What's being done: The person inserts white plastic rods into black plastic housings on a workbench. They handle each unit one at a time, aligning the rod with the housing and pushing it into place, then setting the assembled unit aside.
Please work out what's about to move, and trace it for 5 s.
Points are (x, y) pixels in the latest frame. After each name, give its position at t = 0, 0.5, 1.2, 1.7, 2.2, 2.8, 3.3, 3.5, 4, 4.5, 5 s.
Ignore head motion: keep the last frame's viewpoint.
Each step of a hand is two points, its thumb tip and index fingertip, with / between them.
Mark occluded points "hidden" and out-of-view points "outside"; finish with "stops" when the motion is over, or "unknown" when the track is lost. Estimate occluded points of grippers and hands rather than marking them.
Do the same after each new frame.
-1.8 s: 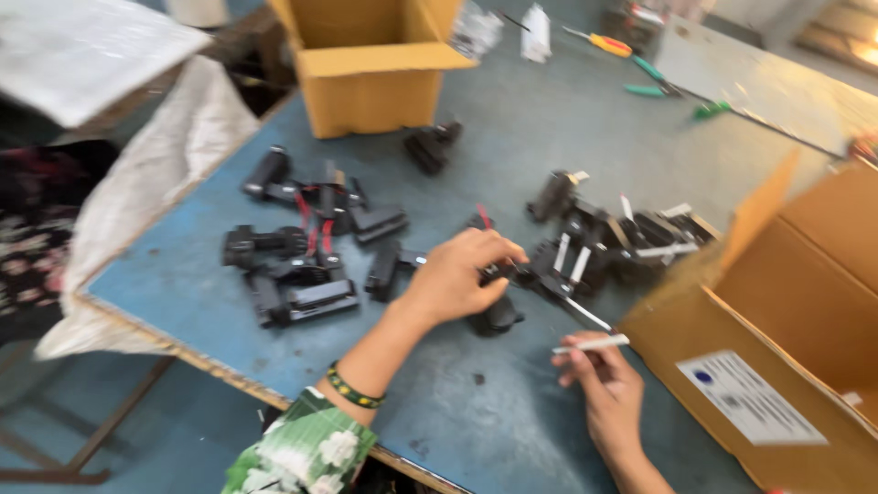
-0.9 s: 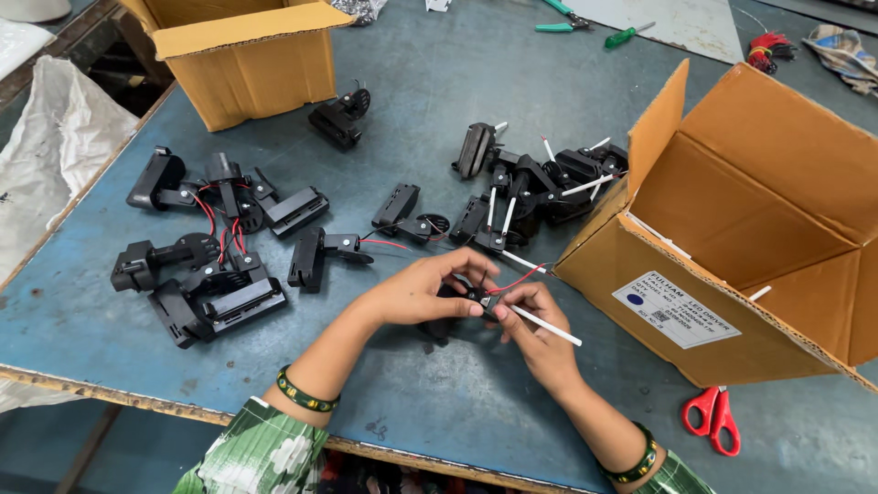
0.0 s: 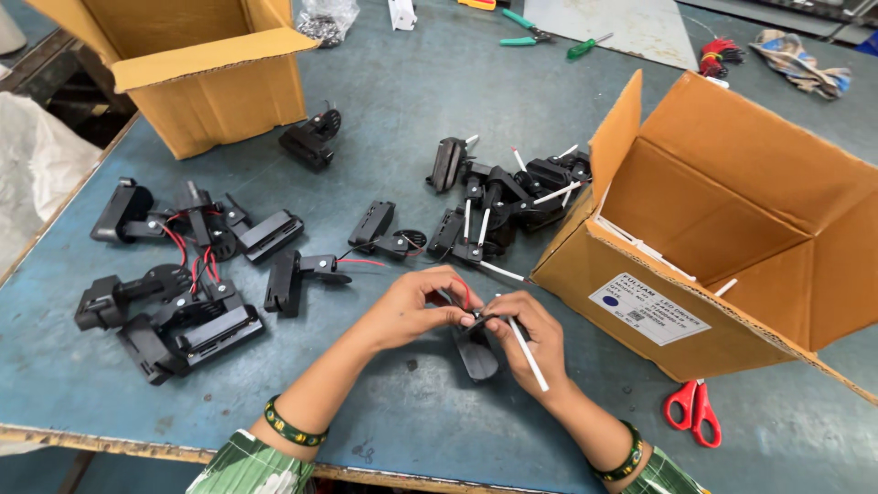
black plastic housing with red wire: (473, 343) (458, 342) (462, 347) (474, 341) (470, 356) (486, 365) (488, 382) (489, 377) (494, 386) (496, 375) (494, 367)
white plastic rod: (528, 353) (522, 352) (523, 352) (521, 352) (520, 335) (534, 345) (519, 363) (521, 352) (520, 343) (523, 344) (525, 336)
left hand: (465, 318)/(468, 305) (469, 311)/(468, 302) (467, 293)/(474, 286) (470, 301)/(470, 297) (476, 303)/(476, 300) (486, 322)/(481, 316) (473, 325)/(461, 328) (467, 312)/(470, 311) (463, 333)/(470, 324) (463, 292)/(456, 307) (456, 278)/(467, 284)
right hand: (487, 321)/(491, 314) (485, 324)/(486, 317) (482, 324)/(489, 314) (489, 322)/(496, 314) (487, 320)/(472, 317) (485, 327)/(484, 330) (470, 340)/(479, 341) (474, 335)/(480, 339) (478, 339)/(477, 354) (480, 328)/(482, 343) (482, 319)/(483, 334)

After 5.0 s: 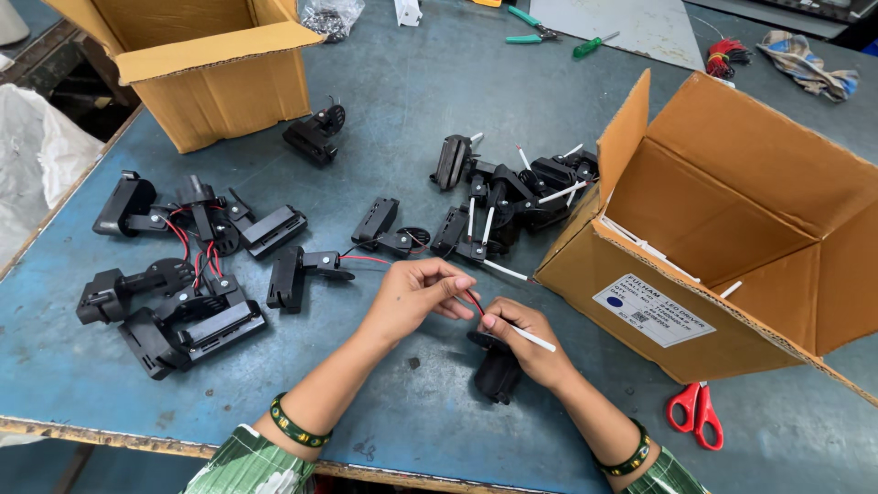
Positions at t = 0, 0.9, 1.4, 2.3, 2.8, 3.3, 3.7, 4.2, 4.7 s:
black plastic housing with red wire: (497, 366) (494, 368) (492, 366) (473, 378) (402, 333) (396, 342) stops
white plastic rod: (528, 336) (525, 334) (526, 331) (516, 348) (538, 292) (552, 239) (525, 229) (518, 240) (511, 248)
left hand: (460, 276)/(470, 283) (447, 262)/(465, 290) (443, 254)/(460, 282) (466, 289)/(473, 289) (436, 250)/(449, 252) (445, 263)/(452, 263) (459, 281)/(461, 286) (458, 279)/(462, 283) (457, 290)/(460, 286)
right hand: (485, 318)/(486, 333) (483, 320)/(484, 331) (485, 319)/(484, 331) (473, 332)/(464, 333) (514, 293)/(496, 286) (506, 241)/(499, 235) (499, 251)/(483, 259) (483, 259)/(475, 266) (464, 269)/(471, 271)

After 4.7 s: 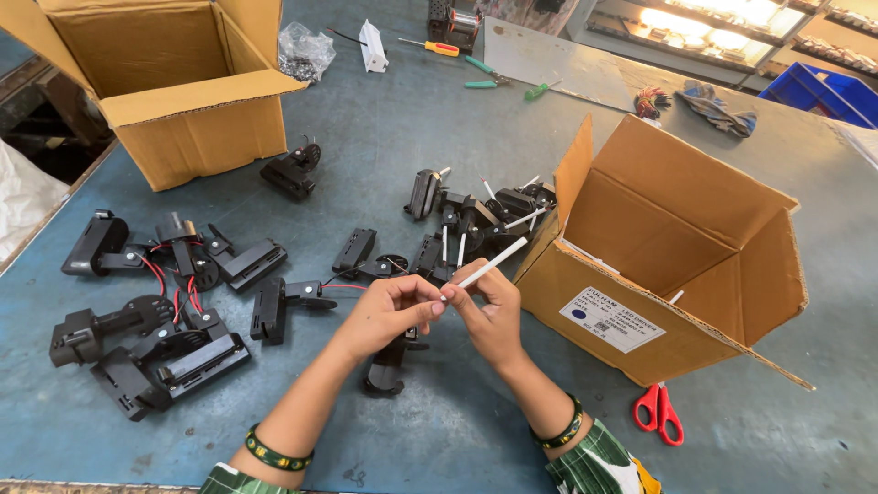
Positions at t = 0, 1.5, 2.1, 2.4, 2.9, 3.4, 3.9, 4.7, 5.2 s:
black plastic housing with red wire: (388, 364) (388, 359) (392, 348) (407, 350) (412, 345) (419, 334) stops
white plastic rod: (487, 268) (444, 290) (441, 276) (439, 279) (443, 283) (441, 275) stops
left hand: (439, 309)/(441, 306) (392, 376)/(408, 320) (407, 346)/(412, 299) (416, 350)/(419, 294) (422, 342)/(425, 281) (426, 335)/(425, 271) stops
right hand: (446, 288)/(452, 291) (414, 312)/(417, 314) (430, 299)/(426, 299) (429, 300)/(429, 293) (428, 296)/(438, 301) (446, 284)/(441, 283) stops

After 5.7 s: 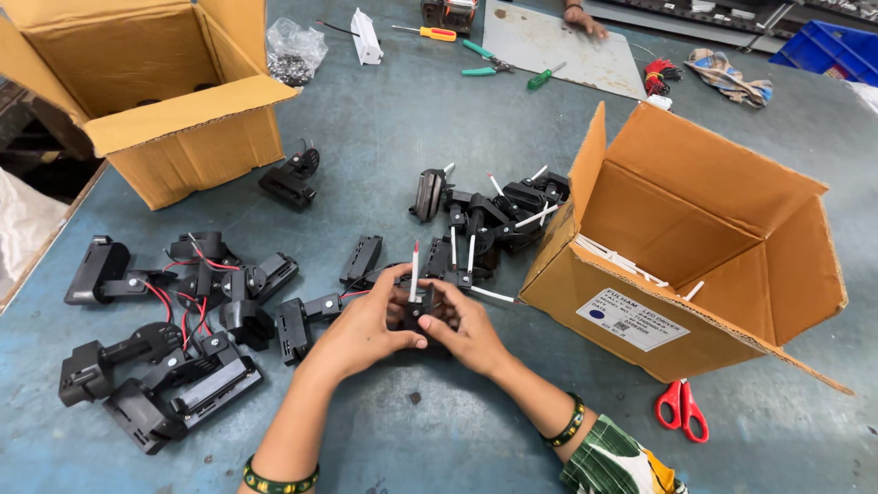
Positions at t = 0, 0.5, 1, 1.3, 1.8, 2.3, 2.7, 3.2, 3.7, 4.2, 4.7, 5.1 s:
black plastic housing with red wire: (416, 310) (493, 245) (456, 223) (456, 214) (492, 175) stops
white plastic rod: (414, 274) (532, 208) (448, 188) (443, 187) (478, 160) stops
black plastic housing with grey wires: (365, 262) (365, 262) (365, 262) (368, 276) (365, 276) (397, 291) (460, 330) (473, 353) (463, 338) (451, 348) (448, 358) (448, 365)
black housing with long white rod: (443, 265) (443, 265) (437, 264) (434, 264) (474, 224) stops
left hand: (423, 341)/(411, 265) (385, 271)/(373, 245) (382, 268)/(374, 247) (368, 265)/(361, 246) (368, 281)/(359, 260) (412, 308)/(408, 278) (478, 354)/(475, 320) (477, 347)/(473, 338) (456, 322)/(457, 304) (442, 306)/(448, 294) (416, 287)/(442, 285) (413, 287)/(434, 280)
right hand: (428, 317)/(425, 283) (479, 265)/(533, 224) (429, 305)/(423, 267) (434, 287)/(429, 255) (442, 278)/(440, 258) (434, 296)/(427, 293) (488, 317)/(480, 315) (448, 384)/(464, 302) (445, 350)/(468, 288) (434, 361)/(449, 307) (438, 366)/(446, 317) (448, 361)/(442, 329)

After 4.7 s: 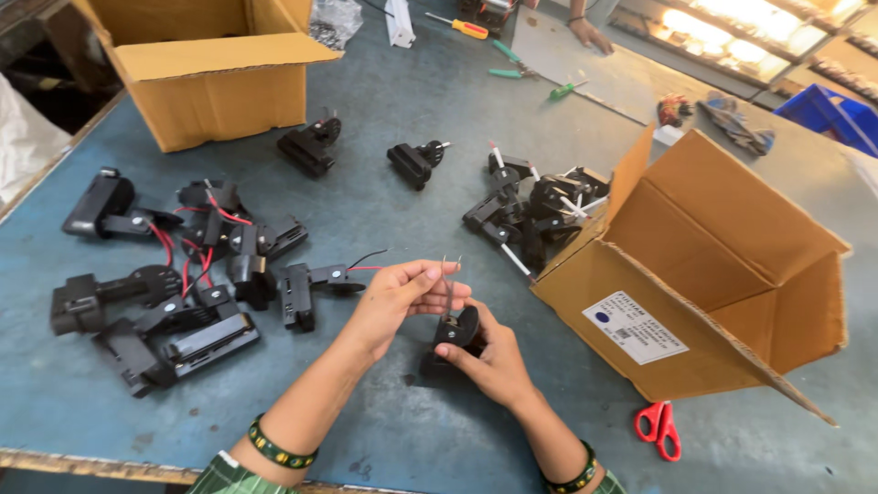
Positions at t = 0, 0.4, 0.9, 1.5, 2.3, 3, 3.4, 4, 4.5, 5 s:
black plastic housing with grey wires: (453, 343) (452, 350) (449, 347) (447, 351) (449, 349) (468, 345) (462, 360) (464, 374) stops
left hand: (432, 268)/(455, 270) (429, 267)/(448, 265) (438, 274)/(446, 260) (446, 286)/(456, 266) (446, 296)/(457, 265) (452, 298)/(461, 287) (455, 313)/(472, 292) (455, 314)/(465, 313) (452, 334)/(470, 311) (457, 328)/(454, 330)
right hand: (440, 350)/(452, 304) (450, 346)/(446, 316) (446, 346)/(443, 309) (441, 353)/(439, 312) (443, 351)/(444, 303) (461, 357)/(458, 312) (454, 365)/(451, 316) (459, 383)/(458, 356) (463, 384)/(456, 353) (463, 391)/(454, 356)

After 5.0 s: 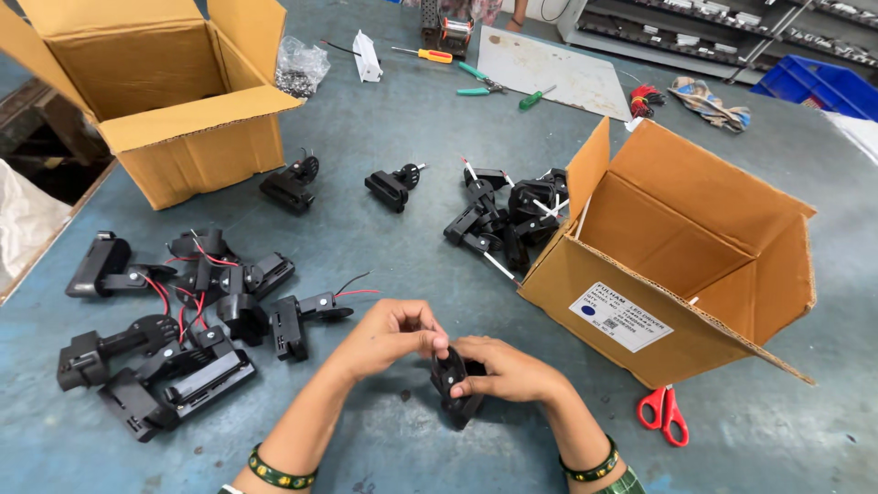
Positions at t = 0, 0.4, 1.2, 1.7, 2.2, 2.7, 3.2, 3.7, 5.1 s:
bunch of white plastic rods: hidden hidden hidden hidden hidden hidden hidden (615, 226) (653, 203)
cardboard box with white label: (669, 263) (669, 263) (669, 263) (669, 267) (644, 273) (613, 263) stops
left hand: (438, 338)/(437, 341) (428, 311)/(430, 320) (419, 319)/(419, 319) (421, 332)/(423, 313) stops
right hand: (453, 399)/(443, 366) (455, 385)/(447, 352) (634, 241)/(628, 216) (581, 277)/(589, 261) (562, 275)/(573, 270) (571, 262)/(592, 244) (573, 268)/(603, 236) (581, 242)/(610, 191) (637, 209)/(652, 209)

